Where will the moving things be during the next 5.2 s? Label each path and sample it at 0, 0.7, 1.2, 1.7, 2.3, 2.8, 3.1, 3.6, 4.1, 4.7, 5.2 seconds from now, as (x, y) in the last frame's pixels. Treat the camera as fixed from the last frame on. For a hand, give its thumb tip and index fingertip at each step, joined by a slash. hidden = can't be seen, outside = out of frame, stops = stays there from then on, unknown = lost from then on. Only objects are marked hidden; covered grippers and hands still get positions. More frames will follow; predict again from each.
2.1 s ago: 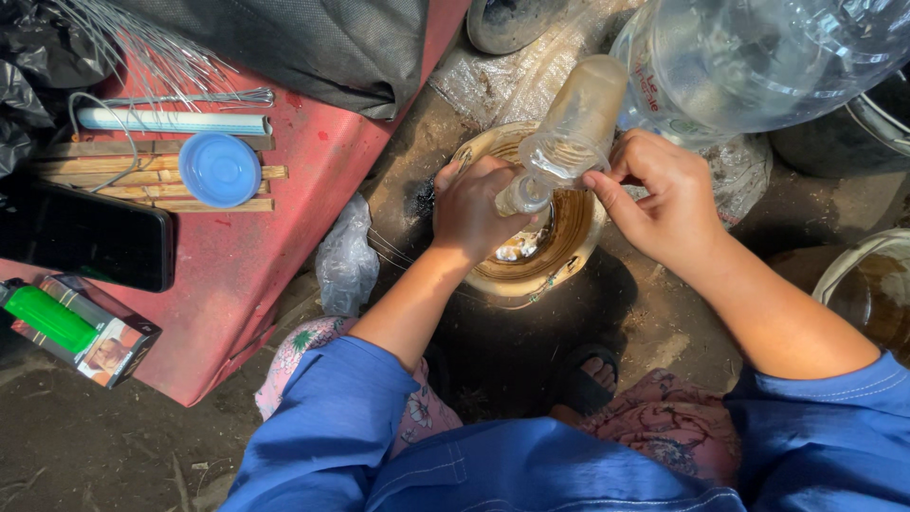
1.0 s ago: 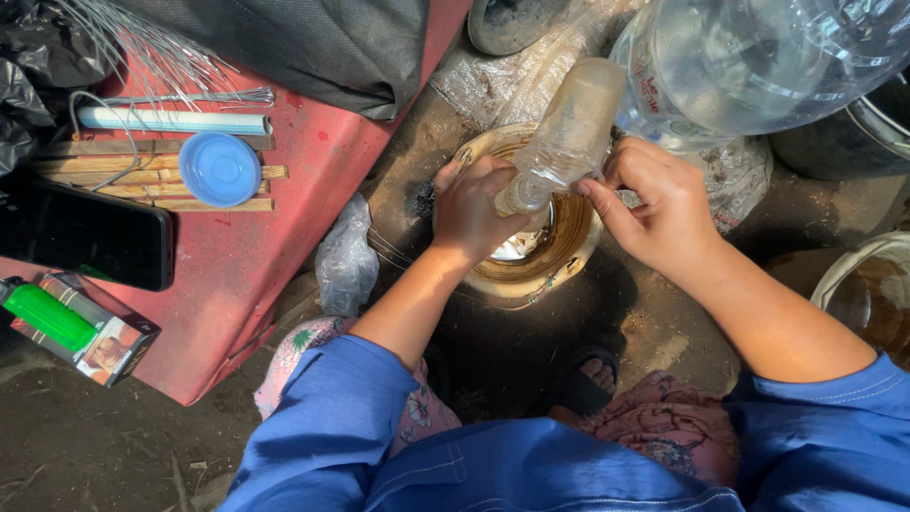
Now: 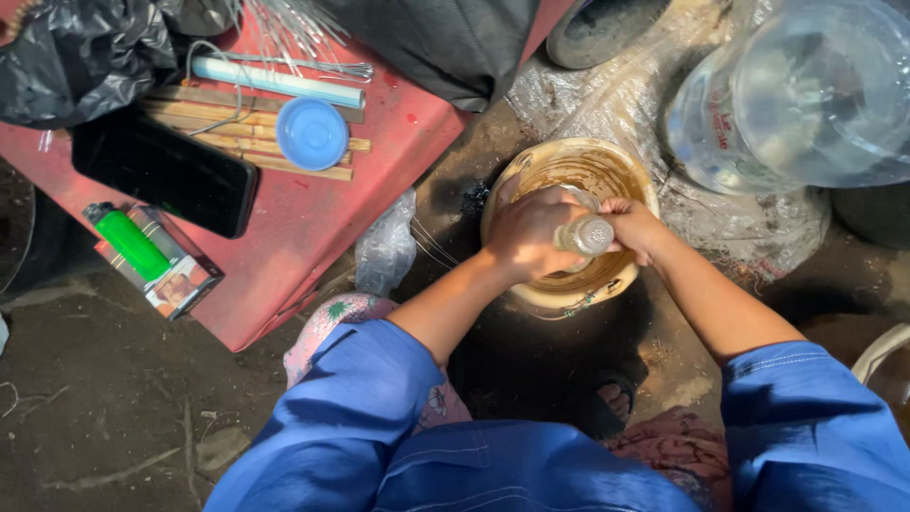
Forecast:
clear plastic cup: (626, 141) (589, 86) hidden hidden hidden hidden hidden hidden hidden hidden hidden
translucent spray bottle body: (577, 235) (590, 234) (611, 226) (606, 219) (575, 229) (577, 230) (574, 230) (572, 231) (575, 233) (570, 225) (575, 223)
yellow and white trigger spray head: hidden hidden hidden outside (862, 158) (648, 194) (630, 208) (626, 208) (633, 213) (626, 201) (633, 227)
left hand: (581, 265)/(585, 224) (593, 262)/(600, 227) (608, 249)/(614, 211) (608, 242)/(616, 208) (584, 255)/(584, 214) (588, 252)/(576, 224) (593, 254)/(586, 217) (594, 245)/(587, 210) (605, 245)/(600, 216) (600, 237)/(597, 203) (598, 252)/(601, 223)
right hand: (589, 217)/(595, 216) (616, 66)/(616, 43) unknown

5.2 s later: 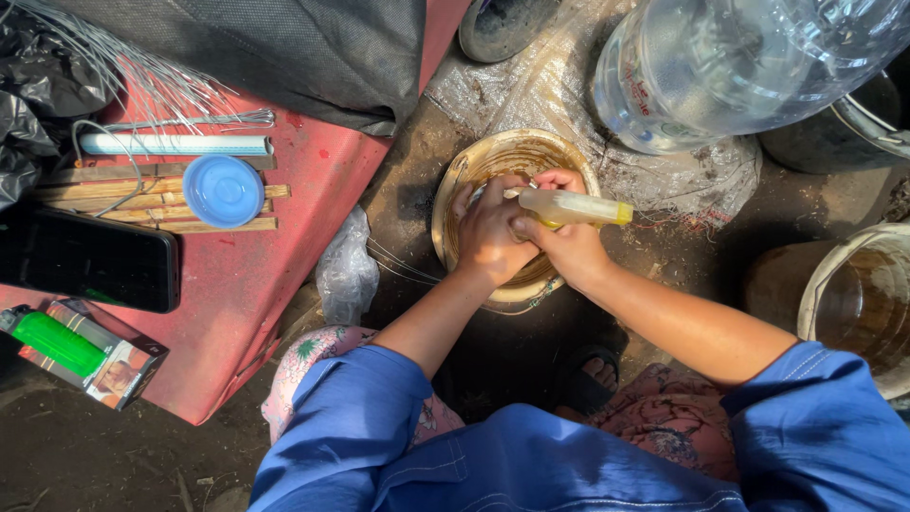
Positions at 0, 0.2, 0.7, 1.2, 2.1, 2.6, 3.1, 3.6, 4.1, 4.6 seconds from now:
translucent spray bottle body: (518, 213) (513, 220) (511, 221) (515, 221) (516, 227) (510, 219) (508, 195) (517, 199) (592, 258) hidden
yellow and white trigger spray head: (572, 208) (560, 201) (552, 193) (554, 199) (549, 206) (559, 222) (567, 196) (564, 196) (672, 296) hidden
left hand: (545, 238)/(542, 208) (541, 233)/(531, 201) (533, 229)/(524, 209) (538, 237)/(526, 196) (546, 247)/(540, 200) (543, 229)/(561, 202) (558, 218)/(551, 197) (547, 256)/(501, 203) (544, 385)/(526, 335) (539, 289)/(626, 308)
right hand: (519, 225)/(539, 180) (540, 226)/(534, 183) (515, 219)/(542, 178) (535, 221)/(539, 180) (537, 232)/(537, 202) (527, 242)/(532, 230) (541, 210)/(538, 195) (534, 208)/(545, 201) (612, 299)/(643, 285) unknown

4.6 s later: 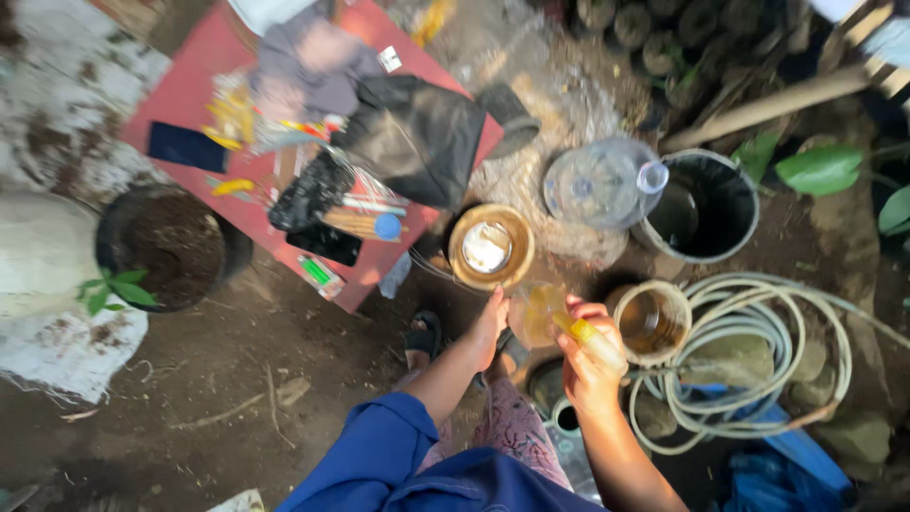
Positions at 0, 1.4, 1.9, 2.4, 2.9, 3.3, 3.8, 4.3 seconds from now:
translucent spray bottle body: (537, 314) (515, 297) (359, 424) (307, 488) (305, 505) outside outside outside
yellow and white trigger spray head: (591, 343) (520, 253) (348, 382) (261, 467) outside outside outside outside
left hand: (497, 289)/(527, 301) (511, 317)/(498, 303) (309, 412)/(362, 366) (307, 490)/(311, 475) outside outside outside outside
right hand: (560, 337)/(577, 330) (516, 278)/(509, 254) (359, 407)/(337, 394) (290, 479)/(262, 482) outside outside outside outside

